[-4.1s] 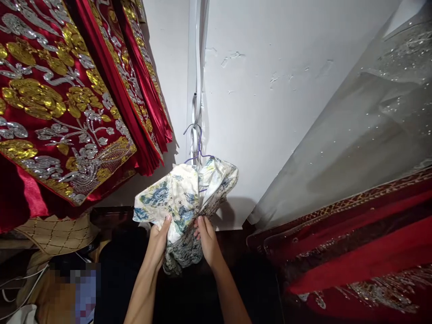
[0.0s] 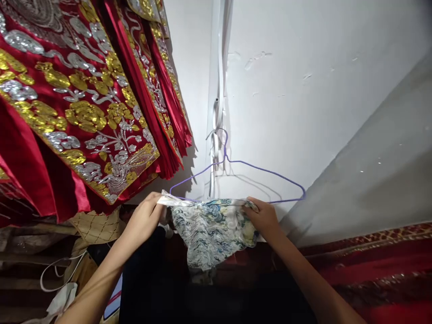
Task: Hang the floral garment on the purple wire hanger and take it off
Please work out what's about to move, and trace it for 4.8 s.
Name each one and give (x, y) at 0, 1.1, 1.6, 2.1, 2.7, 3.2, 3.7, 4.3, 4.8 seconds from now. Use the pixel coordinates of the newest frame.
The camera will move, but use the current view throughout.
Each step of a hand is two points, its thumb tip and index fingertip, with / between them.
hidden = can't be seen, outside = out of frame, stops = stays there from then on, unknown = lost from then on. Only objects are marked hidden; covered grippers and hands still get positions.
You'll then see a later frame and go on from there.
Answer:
floral garment: (209, 229) (209, 233) (242, 233) (224, 222) (237, 244) (191, 265) (204, 215) (197, 219) (194, 218)
purple wire hanger: (228, 178) (222, 181) (223, 180) (217, 178) (214, 195) (166, 242) (205, 166) (210, 179) (211, 181)
left hand: (163, 200)/(171, 202) (185, 184)/(183, 181) (177, 179)/(180, 180) (179, 178)/(173, 189) (200, 184)/(201, 178) (189, 185)/(216, 219) (164, 210)/(180, 197) (191, 230)/(189, 225) (184, 235)/(182, 227)
right hand: (242, 206)/(249, 213) (259, 214)/(274, 185) unknown

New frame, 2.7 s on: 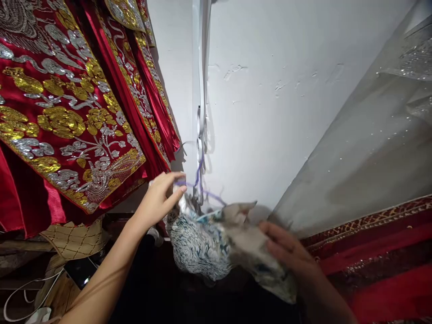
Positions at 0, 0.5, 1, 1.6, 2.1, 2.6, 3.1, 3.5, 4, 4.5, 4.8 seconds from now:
floral garment: (219, 245) (175, 271) (190, 219) (185, 223) (182, 223) (196, 209) (201, 209) (196, 213) (196, 206) (184, 208) (196, 230)
purple wire hanger: (198, 198) (148, 249) (190, 169) (196, 183) (196, 185) (196, 180) stops
left hand: (185, 188)/(187, 182) (172, 190)/(199, 222) (150, 216)/(167, 202) (178, 235)/(177, 230) (171, 240)/(171, 233) (196, 255)/(196, 248) (200, 256)/(202, 253) (201, 253)/(204, 255) (192, 205)/(194, 194) (127, 209)/(129, 203) (156, 229)/(159, 221)
right hand: (265, 243)/(255, 244) (210, 208)/(208, 199) (261, 163)/(253, 167) (210, 232)/(206, 244) (194, 238)/(195, 254) (195, 244)/(194, 263) (200, 248)/(193, 256) (201, 201)/(192, 206) (206, 205)/(202, 217) (197, 234)/(200, 246) (194, 280)/(196, 299)

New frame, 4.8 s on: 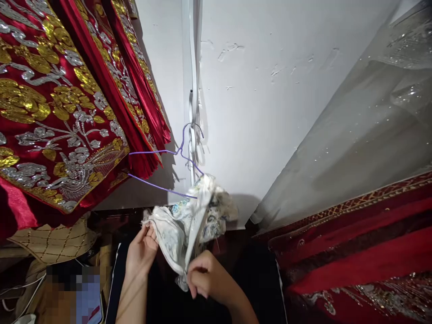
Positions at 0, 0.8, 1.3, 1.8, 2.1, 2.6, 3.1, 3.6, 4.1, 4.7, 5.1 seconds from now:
floral garment: (190, 223) (204, 283) (182, 237) (183, 229) (192, 229) (212, 224) (201, 212) (185, 276) (189, 211) (179, 214) (178, 215)
purple wire hanger: (177, 168) (177, 168) (177, 168) (193, 175) (194, 176) (191, 174) (184, 164) (172, 244) (216, 170) (193, 175) (196, 178)
left hand: (148, 225)/(152, 216) (199, 239)/(209, 236) (151, 233)/(145, 247) (142, 189)/(146, 183) (149, 187)/(156, 180) (149, 173)/(151, 173) (154, 173)/(154, 173) (190, 198)/(194, 210) (154, 199)/(171, 201) (170, 233)/(171, 226) (177, 242)/(183, 237)
right hand: (190, 274)/(193, 293) (207, 273)/(205, 271) (215, 193)/(209, 186) (216, 207)/(221, 213) (236, 207)/(235, 183) (256, 179)/(246, 189) (283, 166)/(245, 166) (202, 229)/(202, 193) (234, 201)/(243, 166) (200, 230)/(197, 237) (194, 238)/(194, 250)

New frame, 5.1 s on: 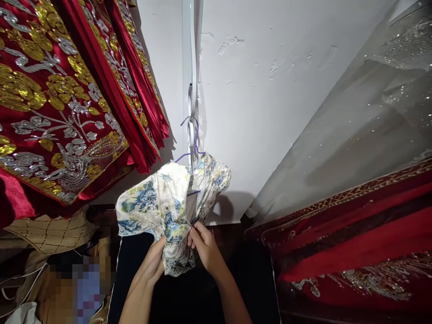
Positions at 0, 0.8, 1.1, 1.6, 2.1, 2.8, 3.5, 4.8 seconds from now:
floral garment: (175, 207) (194, 194) (186, 204) (187, 200) (194, 199) (205, 242) (178, 222) (204, 210)
left hand: (174, 232)/(180, 228) (191, 238)/(192, 240) (194, 232)/(192, 239) (192, 180)/(195, 181) (144, 200)/(143, 207) (209, 220)/(219, 211) (132, 219)/(136, 223) (154, 169)/(152, 168)
right hand: (191, 228)/(191, 239) (188, 238)/(186, 251) (206, 175)/(198, 185) (195, 185)/(193, 197) (193, 233)/(191, 248) (205, 228)/(203, 226) (209, 196)/(214, 197) unknown

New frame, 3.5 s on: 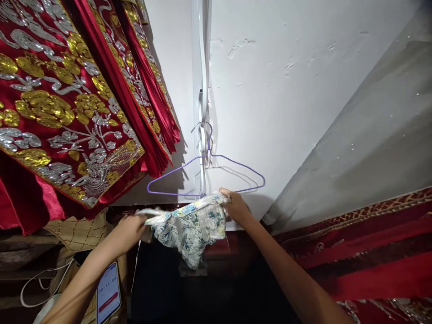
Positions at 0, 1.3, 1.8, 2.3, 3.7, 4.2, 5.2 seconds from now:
floral garment: (190, 228) (216, 217) (227, 205) (187, 261) (207, 218) (183, 213) (204, 202)
purple wire hanger: (208, 173) (207, 173) (220, 156) (168, 232) (201, 177) (197, 172) (195, 172)
left hand: (146, 223)/(150, 227) (166, 175)/(164, 174) (183, 159)/(182, 135) (183, 180)/(192, 183) (175, 225)/(176, 220) (180, 236)/(179, 227) (206, 243)/(207, 249)

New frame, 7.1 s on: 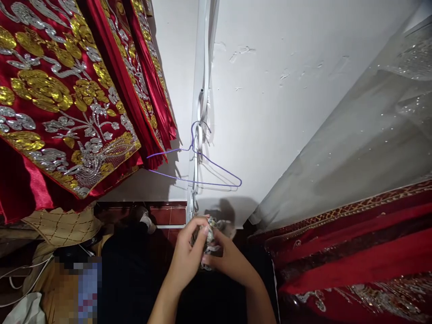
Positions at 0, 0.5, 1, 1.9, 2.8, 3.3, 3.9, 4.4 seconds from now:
floral garment: (211, 239) (207, 262) (187, 222) (190, 224) (189, 229) (206, 213) (203, 210) (213, 219)
purple wire hanger: (193, 166) (193, 166) (193, 166) (193, 166) (204, 172) (202, 168) (203, 168) (198, 168)
left hand: (206, 228)/(212, 228) (189, 254)/(184, 261) (148, 217)/(145, 220) (142, 201)/(140, 201) (167, 172)/(170, 170) (169, 177)/(173, 175) (168, 180)/(171, 175) (152, 176)/(153, 174)
right hand: (204, 256)/(201, 238) (215, 227)/(210, 226) (210, 188)/(211, 195) (213, 197)/(220, 203) (220, 217)/(215, 191) (243, 175)/(246, 167) (243, 172)/(249, 161) unknown

